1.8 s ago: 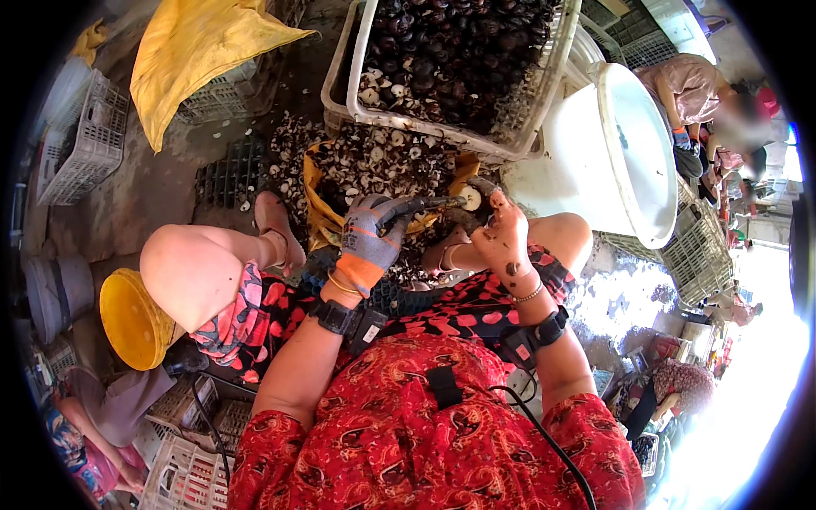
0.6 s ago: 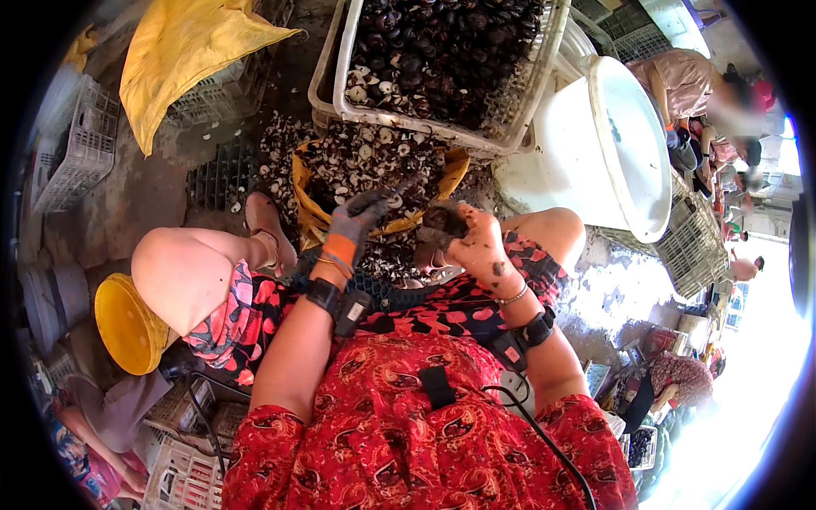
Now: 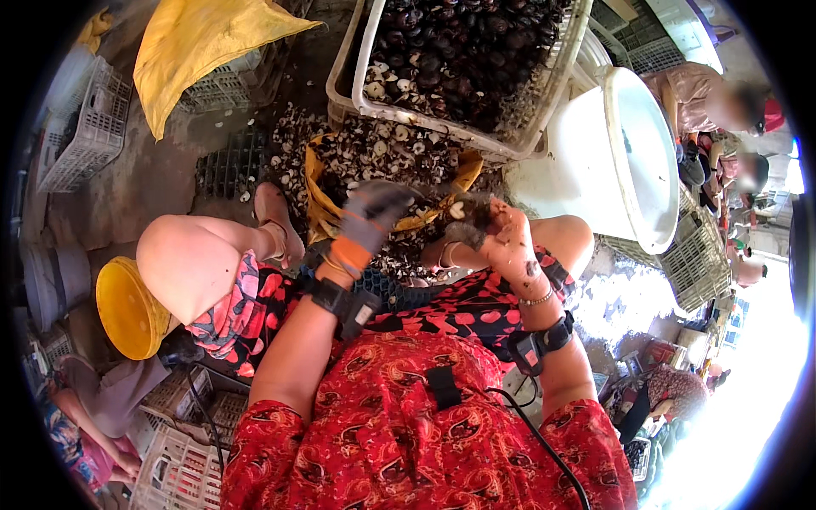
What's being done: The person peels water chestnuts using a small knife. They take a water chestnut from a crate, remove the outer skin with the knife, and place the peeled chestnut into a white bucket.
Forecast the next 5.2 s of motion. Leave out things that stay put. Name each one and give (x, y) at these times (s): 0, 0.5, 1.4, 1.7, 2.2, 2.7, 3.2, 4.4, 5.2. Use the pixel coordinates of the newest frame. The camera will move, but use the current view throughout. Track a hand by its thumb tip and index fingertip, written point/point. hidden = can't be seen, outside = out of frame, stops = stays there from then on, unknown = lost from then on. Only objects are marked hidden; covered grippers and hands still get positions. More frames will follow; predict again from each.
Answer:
small peeling knife: (428, 198) (427, 198) (460, 225) (461, 224) (458, 227) (419, 198) (419, 187) (427, 203) (423, 204)
left hand: (411, 210)/(416, 194) (405, 213)/(411, 197) (421, 225)/(438, 214) (411, 224)/(427, 212) (415, 226)/(436, 217) (402, 211)/(420, 192) (403, 207)/(411, 190) (414, 215)/(422, 200) (417, 212)/(424, 197)
right hand: (479, 233)/(461, 205) (479, 220)/(481, 190) (462, 241)/(448, 206) (454, 245)/(447, 208) (442, 236)/(445, 202) (473, 206)/(453, 191) (467, 208)/(452, 193) (472, 215)/(457, 199) (471, 209)/(457, 196)

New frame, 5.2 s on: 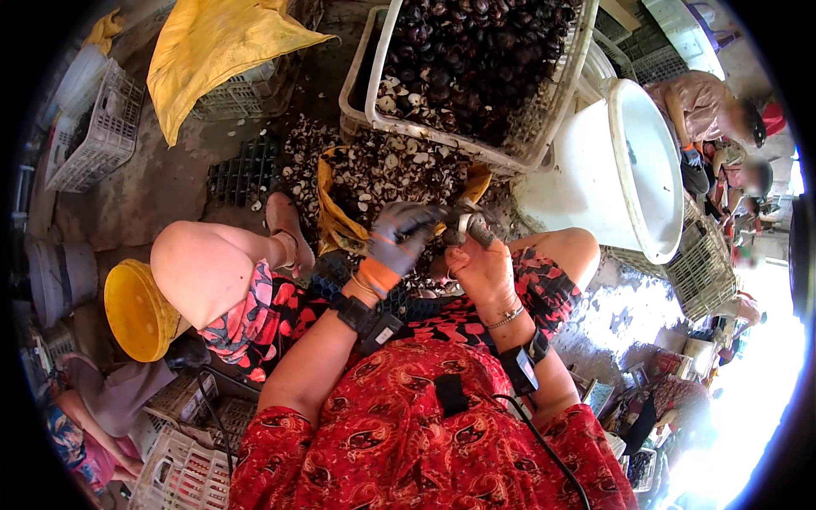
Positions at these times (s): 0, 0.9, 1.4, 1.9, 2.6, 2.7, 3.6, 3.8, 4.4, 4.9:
small peeling knife: (433, 217) (435, 220) (434, 226) (412, 215) (418, 200) (421, 191) (417, 191) (435, 206) (426, 196) (433, 190)
water chestnut: (462, 223) (458, 224) (452, 233) (488, 177) hidden hidden hidden hidden hidden hidden
water chestnut: hidden hidden hidden hidden (487, 129) (502, 131) (458, 216) (464, 216) (459, 227) (454, 219)
left hand: (428, 224)/(435, 210) (431, 230)/(437, 216) (422, 230)/(427, 214) (407, 220)/(408, 212) (403, 212)/(406, 202) (401, 204)/(404, 196) (407, 205)/(409, 196) (415, 218)/(418, 203) (399, 212)/(406, 199) (421, 211)/(421, 197)
right hand: (480, 222)/(467, 209) (485, 226)/(463, 211) (486, 232)/(469, 208) (499, 169)/(490, 168) (494, 133)/(496, 127) (501, 131)/(497, 133) (462, 237)/(455, 211) (473, 238)/(459, 210) (454, 243)/(453, 212) (444, 239)/(454, 204)

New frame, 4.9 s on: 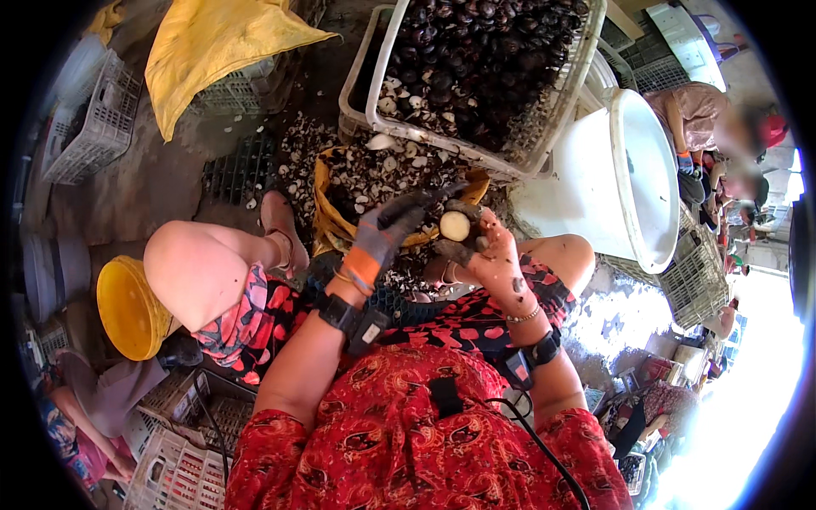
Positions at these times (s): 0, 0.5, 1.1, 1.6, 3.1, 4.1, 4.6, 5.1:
small peeling knife: (433, 195) (449, 226) (450, 230) (433, 217) (433, 238) (431, 221) (399, 216) (402, 211)
water chestnut: (454, 226) (455, 247) (470, 235) hidden hidden hidden (454, 252) (432, 242)
water chestnut: hidden hidden hidden (464, 222) (444, 236) (454, 241) (444, 221) (439, 221)
left hand: (420, 216)/(421, 202) (442, 242)/(443, 213) (441, 239)/(446, 224) (417, 224)/(424, 210) (403, 241)/(411, 229) (410, 233)/(419, 218) (398, 221)/(401, 208) (399, 220)/(402, 209)
right hand: (444, 245)/(455, 211) (477, 242)/(451, 233) (468, 251)/(467, 222) (471, 247)/(469, 208) (434, 246)/(437, 232) (442, 263)/(451, 229) (465, 233)/(457, 213) (454, 224)/(446, 218)

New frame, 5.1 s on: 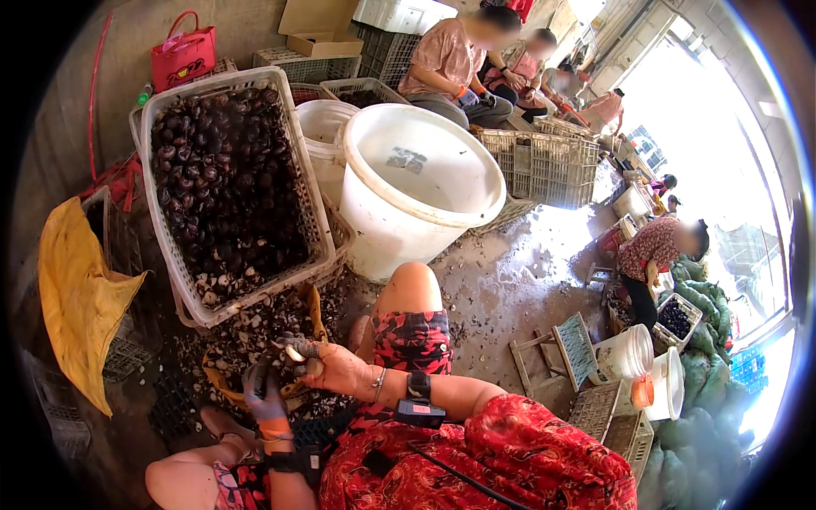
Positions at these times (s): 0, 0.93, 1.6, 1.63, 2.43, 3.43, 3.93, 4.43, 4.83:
small peeling knife: (268, 366) (270, 364) (277, 355) (274, 358) (279, 358) (295, 358) (293, 363) (284, 359) (294, 359)
water chestnut: (301, 370) hidden (312, 365) (313, 366) (327, 360) (330, 360) (332, 360) (329, 366) (326, 328)
water chestnut: (293, 353) (294, 354) (296, 350) (295, 349) (305, 349) (306, 348) (314, 349) (308, 356) (313, 358)
left hand: (271, 373)/(267, 365) (274, 373)/(271, 364) (278, 371)/(269, 357) (275, 372)/(268, 359) (284, 369)/(278, 358) (284, 372)/(281, 359) (292, 369)/(288, 358) stops
right hand: (305, 346)/(295, 348) (309, 348)/(296, 341) (306, 342)/(293, 338) (305, 343)/(292, 340) (318, 336)/(306, 336) (325, 356)/(306, 342) (323, 341)/(310, 337) (321, 346)/(309, 341) (325, 340)/(309, 342)

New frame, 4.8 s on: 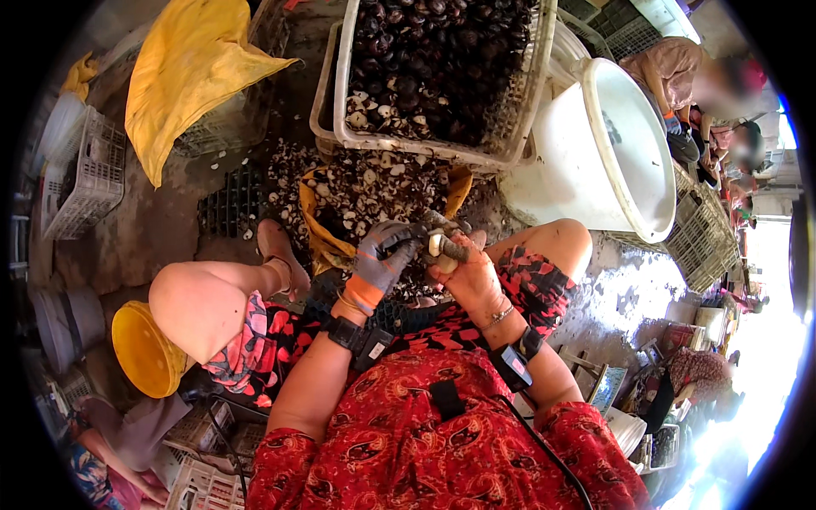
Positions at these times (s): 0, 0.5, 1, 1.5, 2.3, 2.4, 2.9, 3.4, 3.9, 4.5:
small peeling knife: (416, 232) (399, 216) (399, 210) (407, 202) (421, 225) (396, 217) (409, 221) (443, 241) (422, 210) (426, 238)
water chestnut: (467, 223) (481, 185) hidden hidden hidden hidden hidden hidden hidden hidden
water chestnut: hidden hidden (450, 134) (427, 225) (446, 229) (445, 231) (440, 236) (441, 229) (460, 216) (458, 254)
left hand: (405, 239)/(407, 226) (382, 229)/(384, 220) (384, 225)/(384, 215) (403, 226)/(410, 215) (405, 238)/(407, 223) (398, 235)/(402, 221) (394, 240)/(402, 225) (411, 250)/(428, 237) (390, 232)/(394, 214) (404, 253)/(414, 238)
right hand: (462, 234)/(444, 225) (473, 164)/(468, 157) (459, 132)/(464, 139) (418, 243)/(415, 217) (444, 248)/(441, 219) (447, 249)/(441, 222) (437, 256)/(435, 229) (438, 262)/(432, 226) (446, 240)/(457, 202) (464, 279)/(445, 249)

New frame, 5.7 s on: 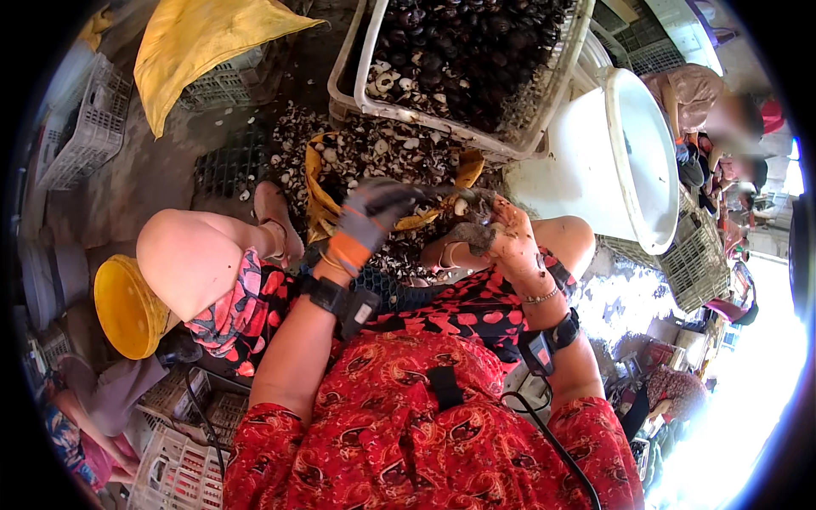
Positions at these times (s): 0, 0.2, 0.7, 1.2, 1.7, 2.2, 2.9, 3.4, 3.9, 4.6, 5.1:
small peeling knife: (431, 191) (421, 187) (436, 190) (437, 193) (432, 209) (427, 193) (433, 199) (408, 177) (405, 174) (440, 197) (417, 175)
water chestnut: hidden hidden (499, 213) (497, 211) (495, 235) hidden hidden (482, 249) (476, 252) (469, 256) (474, 243)
water chestnut: (469, 208) (465, 205) (481, 187) (482, 185) (469, 217) (448, 213) (453, 216) (453, 234) (459, 214) (453, 219) (468, 205)
left hand: (412, 213)/(417, 197) (414, 207)/(421, 194) (413, 203)/(414, 189) (416, 208)/(418, 196) (399, 217)/(413, 202) (403, 208)/(413, 191) (403, 212)/(418, 199) (398, 201)/(404, 187) (382, 193)/(391, 179) (400, 209)/(416, 192) (406, 201)/(416, 185)
right hand: (468, 226)/(467, 197) (469, 225)/(467, 195) (468, 206)/(477, 173) (478, 209)/(488, 172) (463, 246)/(461, 207) (453, 234)/(449, 198) (444, 243)/(453, 192) (475, 208)/(453, 208) (468, 229)/(463, 199) (463, 230)/(463, 205) (486, 203)/(470, 197)

